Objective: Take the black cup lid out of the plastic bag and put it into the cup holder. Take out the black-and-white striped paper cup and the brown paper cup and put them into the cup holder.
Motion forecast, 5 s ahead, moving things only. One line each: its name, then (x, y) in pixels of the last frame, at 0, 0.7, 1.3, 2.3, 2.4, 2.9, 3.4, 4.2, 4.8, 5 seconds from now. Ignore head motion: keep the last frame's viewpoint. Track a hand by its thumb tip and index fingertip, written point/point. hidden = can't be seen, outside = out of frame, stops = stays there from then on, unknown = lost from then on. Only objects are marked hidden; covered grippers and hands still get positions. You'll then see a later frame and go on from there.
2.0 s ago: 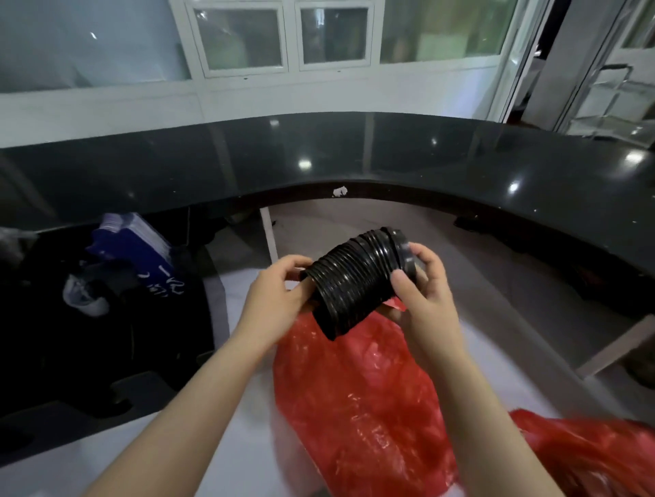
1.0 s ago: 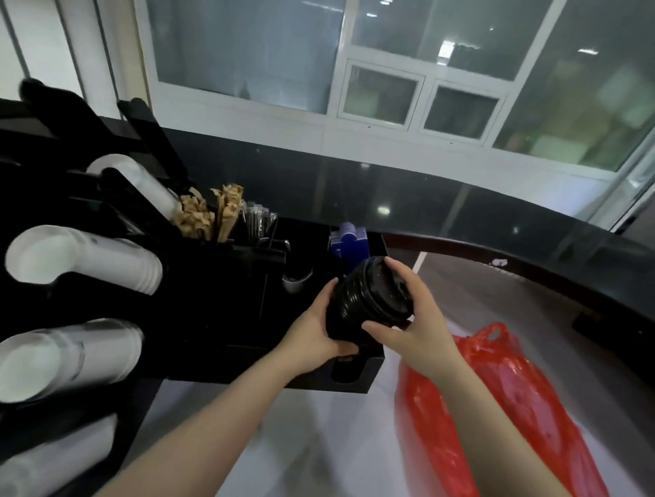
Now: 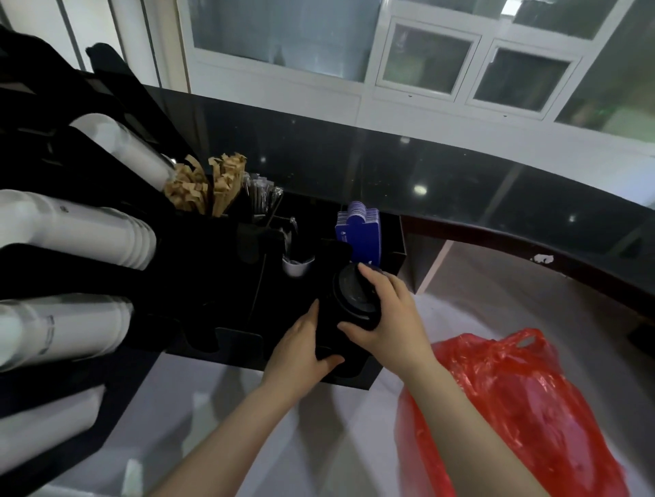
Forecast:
left hand: (343, 354)/(324, 293) (336, 353)/(325, 309) (343, 331)/(318, 270) (354, 327)/(368, 283) (377, 357)/(394, 313) outside outside outside outside outside
right hand: (342, 325)/(359, 263) (343, 324)/(364, 264) (338, 318)/(363, 263) (486, 402)/(488, 376) (526, 465)/(526, 438) unknown

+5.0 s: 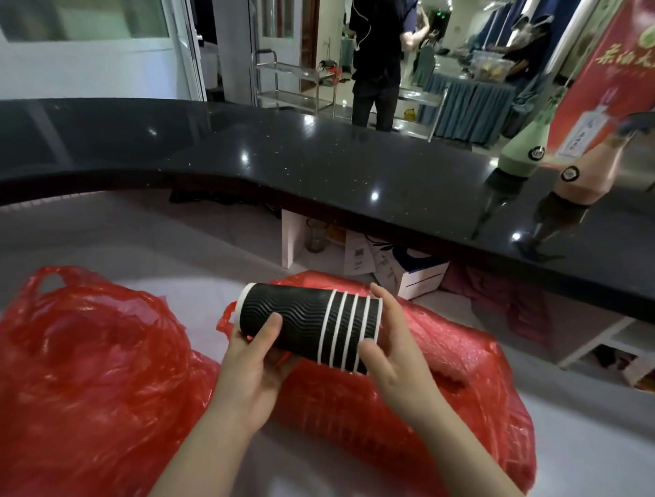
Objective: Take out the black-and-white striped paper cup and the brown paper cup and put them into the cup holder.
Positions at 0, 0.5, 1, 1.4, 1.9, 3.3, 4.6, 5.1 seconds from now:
stack of black-and-white striped paper cups: (309, 324) (235, 323) (229, 330) (216, 347) outside hidden hidden hidden
short stack of ribbed brown paper cups: (342, 351) (329, 334) (338, 324) (359, 319) outside hidden hidden hidden
left hand: (279, 321)/(274, 296) (211, 325)/(212, 310) (203, 329)/(199, 316) (189, 353)/(179, 336) outside unknown
right hand: (357, 337)/(365, 289) (332, 357)/(350, 309) (348, 354)/(372, 319) (368, 348)/(377, 320) outside/(127, 490) unknown

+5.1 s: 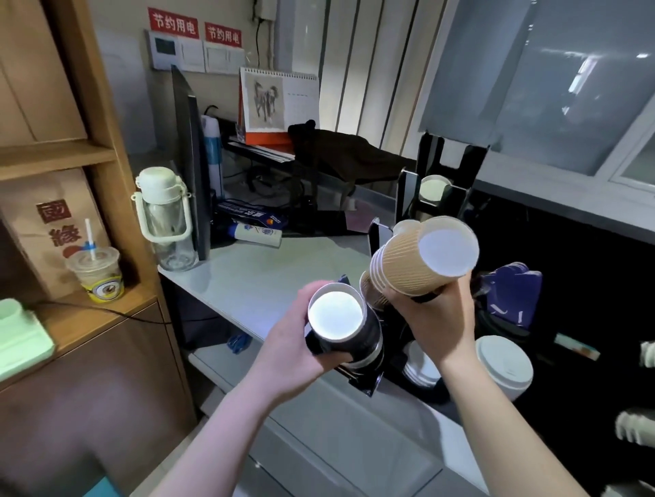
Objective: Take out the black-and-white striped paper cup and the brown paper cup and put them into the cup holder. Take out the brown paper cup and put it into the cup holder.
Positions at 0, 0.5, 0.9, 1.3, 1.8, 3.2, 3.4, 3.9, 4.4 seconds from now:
stack of black-and-white striped paper cups: (346, 326) (351, 341) (354, 344) (350, 344) (350, 344) hidden hidden hidden hidden
short stack of ribbed brown paper cups: (422, 258) (399, 276) (380, 274) (376, 277) (398, 288) hidden hidden hidden hidden
left hand: (349, 355)/(341, 284) (353, 365)/(345, 310) (346, 356)/(351, 318) (338, 330)/(342, 301) (477, 375)/(497, 334) unknown
right hand: (376, 285)/(420, 249) (377, 295)/(411, 246) (373, 291)/(384, 248) (367, 305)/(401, 248) (516, 417)/(541, 376) unknown

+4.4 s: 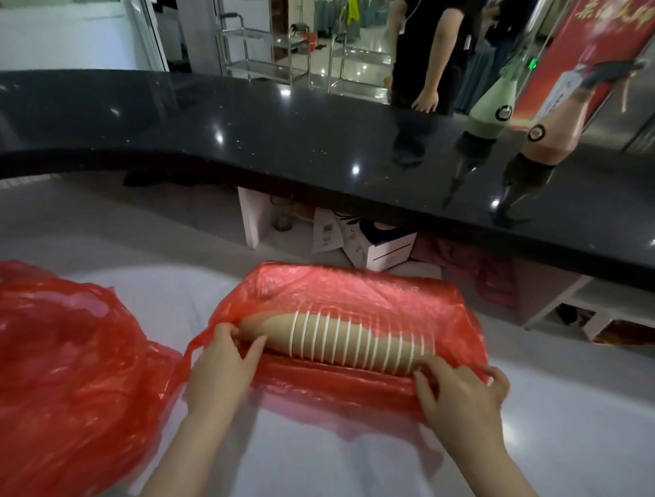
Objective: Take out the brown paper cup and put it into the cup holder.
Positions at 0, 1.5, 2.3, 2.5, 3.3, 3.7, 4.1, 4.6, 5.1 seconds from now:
tall stack of smooth brown paper cups: (336, 340) (356, 302) (337, 309) (326, 299) (273, 339) (158, 452) hidden hidden hidden
red plastic bag: (338, 338) (353, 353) (376, 353) (361, 355) (357, 336) (340, 342) stops
left hand: (261, 335)/(243, 338) (339, 312)/(321, 273) (296, 304)/(285, 281) (286, 293)/(279, 269) (199, 349)/(209, 311) outside/(31, 439) unknown
right hand: (424, 372)/(423, 373) (477, 380)/(482, 361) (470, 369)/(472, 348) (466, 349)/(461, 348) (416, 356)/(423, 327) (363, 386)/(363, 345) outside unknown

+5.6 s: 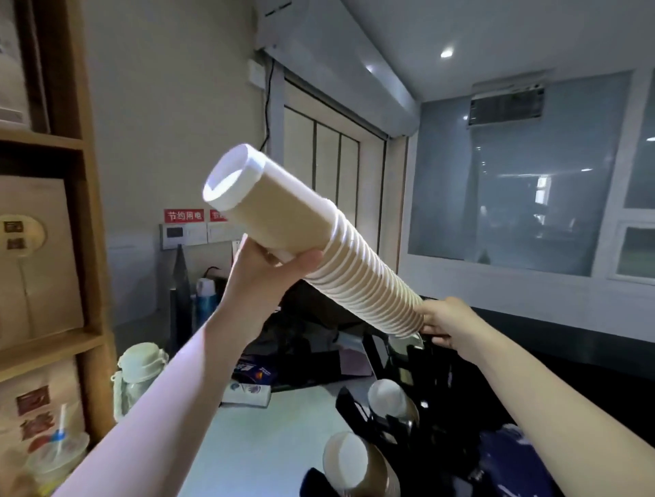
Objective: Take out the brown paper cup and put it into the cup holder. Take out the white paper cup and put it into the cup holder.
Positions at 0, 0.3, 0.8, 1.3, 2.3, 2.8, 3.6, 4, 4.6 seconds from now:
tall stack of smooth brown paper cups: (322, 246) (332, 230) (381, 285) (368, 289) hidden hidden hidden hidden hidden
left hand: (324, 258)/(298, 222) (334, 238)/(315, 202) (393, 305)/(378, 255) (387, 322)/(374, 273) unknown
right hand: (413, 308)/(411, 309) (415, 331)/(414, 334) (423, 340)/(421, 344) (436, 336)/(430, 339) unknown

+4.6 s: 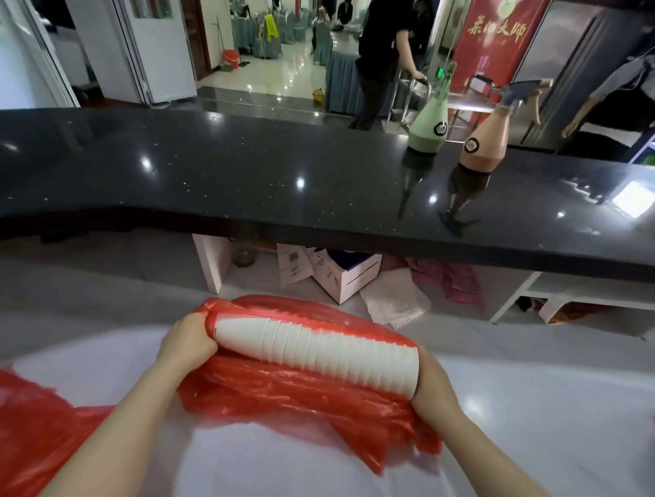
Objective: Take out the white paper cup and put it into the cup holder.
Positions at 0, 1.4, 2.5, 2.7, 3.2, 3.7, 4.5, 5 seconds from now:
tall stack of white paper cups: (317, 351) (319, 376) outside outside hidden hidden hidden hidden
red plastic bag: (312, 381) (314, 428) (413, 445) (413, 445) hidden hidden hidden hidden
left hand: (204, 343)/(211, 322) (197, 399)/(195, 376) outside unknown
right hand: (398, 370)/(391, 347) (425, 359)/(414, 358) (339, 368)/(341, 402) (257, 487)/outside unknown

